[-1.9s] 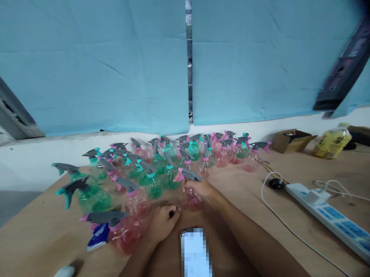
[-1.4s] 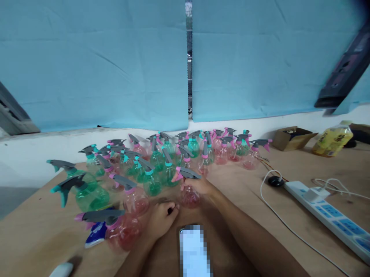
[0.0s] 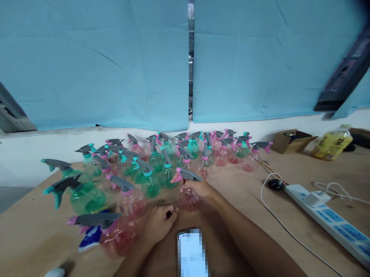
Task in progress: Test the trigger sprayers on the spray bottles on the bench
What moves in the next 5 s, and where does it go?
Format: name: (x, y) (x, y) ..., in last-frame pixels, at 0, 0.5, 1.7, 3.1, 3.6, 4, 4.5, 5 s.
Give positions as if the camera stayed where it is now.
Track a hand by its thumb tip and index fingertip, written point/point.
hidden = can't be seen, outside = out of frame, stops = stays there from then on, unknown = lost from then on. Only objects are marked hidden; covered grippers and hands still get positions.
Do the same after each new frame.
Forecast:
pink spray bottle: (189, 193) (189, 194) (225, 177) (222, 175) stops
pink spray bottle: (116, 232) (116, 232) (116, 232) (116, 232) (116, 232) (150, 235) (184, 199) (186, 199)
left hand: (178, 209)/(172, 222) (178, 209)/(171, 222) (177, 210)/(170, 222) (173, 229)/(171, 238) unknown
right hand: (185, 186)/(175, 179) (183, 186)/(176, 182) (221, 175)/(221, 167) (197, 205)/(190, 203) (199, 204)/(192, 203) (199, 205)/(192, 203) (193, 209)/(192, 185) (191, 192)/(190, 170)

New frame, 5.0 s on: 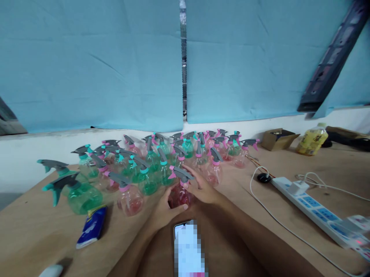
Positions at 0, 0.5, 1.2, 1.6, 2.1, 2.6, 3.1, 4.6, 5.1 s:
pink spray bottle: (180, 192) (179, 192) (185, 190) (184, 190) (184, 189) (184, 189) (183, 188) (114, 234) (114, 230)
left hand: (185, 205)/(178, 183) (182, 206)/(175, 186) (166, 199)/(165, 205) (167, 200)/(166, 207) (166, 200)/(165, 207) (168, 200)/(169, 206) (170, 200)/(174, 205) (172, 205)/(174, 208) unknown
right hand: (185, 185)/(184, 165) (174, 183)/(166, 178) (179, 182)/(170, 179) (180, 182)/(172, 180) (179, 181)/(171, 178) (179, 181)/(169, 176) (177, 176)/(175, 169) (106, 225)/(106, 216) (125, 193)/(122, 183)

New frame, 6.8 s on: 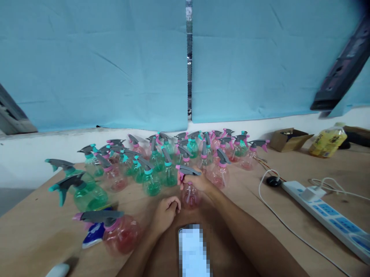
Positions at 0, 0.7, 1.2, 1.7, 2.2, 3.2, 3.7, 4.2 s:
pink spray bottle: (190, 192) (190, 192) (190, 192) (190, 192) (189, 191) (175, 186) (134, 201) (133, 201)
right hand: (185, 181)/(177, 180) (185, 183)/(179, 182) (186, 184)/(180, 184) (185, 183)/(179, 184) (182, 181)/(180, 179) (174, 185)/(177, 174) (130, 199)/(131, 189) (138, 188)/(134, 186)

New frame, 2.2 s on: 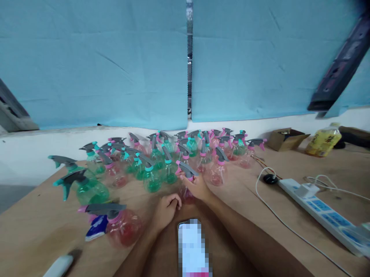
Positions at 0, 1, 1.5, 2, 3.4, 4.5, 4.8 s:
pink spray bottle: (188, 188) (174, 183) (134, 197) stops
green spray bottle: (151, 177) (151, 177) (151, 177) (151, 177) (166, 171) (186, 188) (186, 189)
right hand: (182, 177)/(179, 176) (173, 181)/(176, 170) (132, 194)/(132, 184) (140, 183)/(135, 181) (171, 154)/(170, 152) (183, 179)/(176, 178) (183, 181)/(176, 180)

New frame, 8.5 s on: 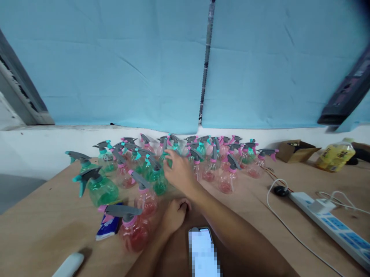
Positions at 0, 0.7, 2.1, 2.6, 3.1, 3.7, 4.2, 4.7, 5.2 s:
green spray bottle: hidden (185, 182) (199, 192) (199, 192) (199, 193) (198, 192) (197, 191) (190, 184) (181, 178)
left hand: (184, 205)/(190, 212) (184, 204)/(188, 213) (185, 204)/(187, 214) (186, 204)/(188, 213) (185, 204)/(188, 214) (184, 205)/(188, 213) (184, 203)/(189, 212) (183, 202)/(190, 205) (185, 198)/(187, 196)
right hand: (166, 161)/(164, 150) (186, 165)/(185, 162) (197, 183)/(188, 183) (195, 182)/(185, 182) (195, 183)/(187, 183) (194, 184)/(186, 182) (191, 180)/(186, 176) (188, 178)/(187, 173) (180, 184)/(185, 170)

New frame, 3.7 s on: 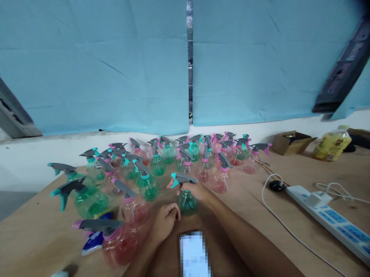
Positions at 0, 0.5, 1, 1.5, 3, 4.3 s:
green spray bottle: (187, 198) (186, 196) (179, 189) (170, 184) (166, 182) (166, 182)
pink spray bottle: (187, 165) (187, 165) (187, 165) (187, 165) (187, 173) (188, 199)
left hand: (175, 211)/(179, 220) (175, 209)/(181, 219) (174, 208)/(182, 210) (175, 203)/(179, 201) (177, 202)/(177, 193) (176, 202)/(178, 201)
right hand: (182, 189)/(173, 188) (180, 185)/(174, 181) (177, 183)/(175, 178) (170, 189)/(175, 174) (191, 164)/(192, 162) (183, 190)/(176, 190)

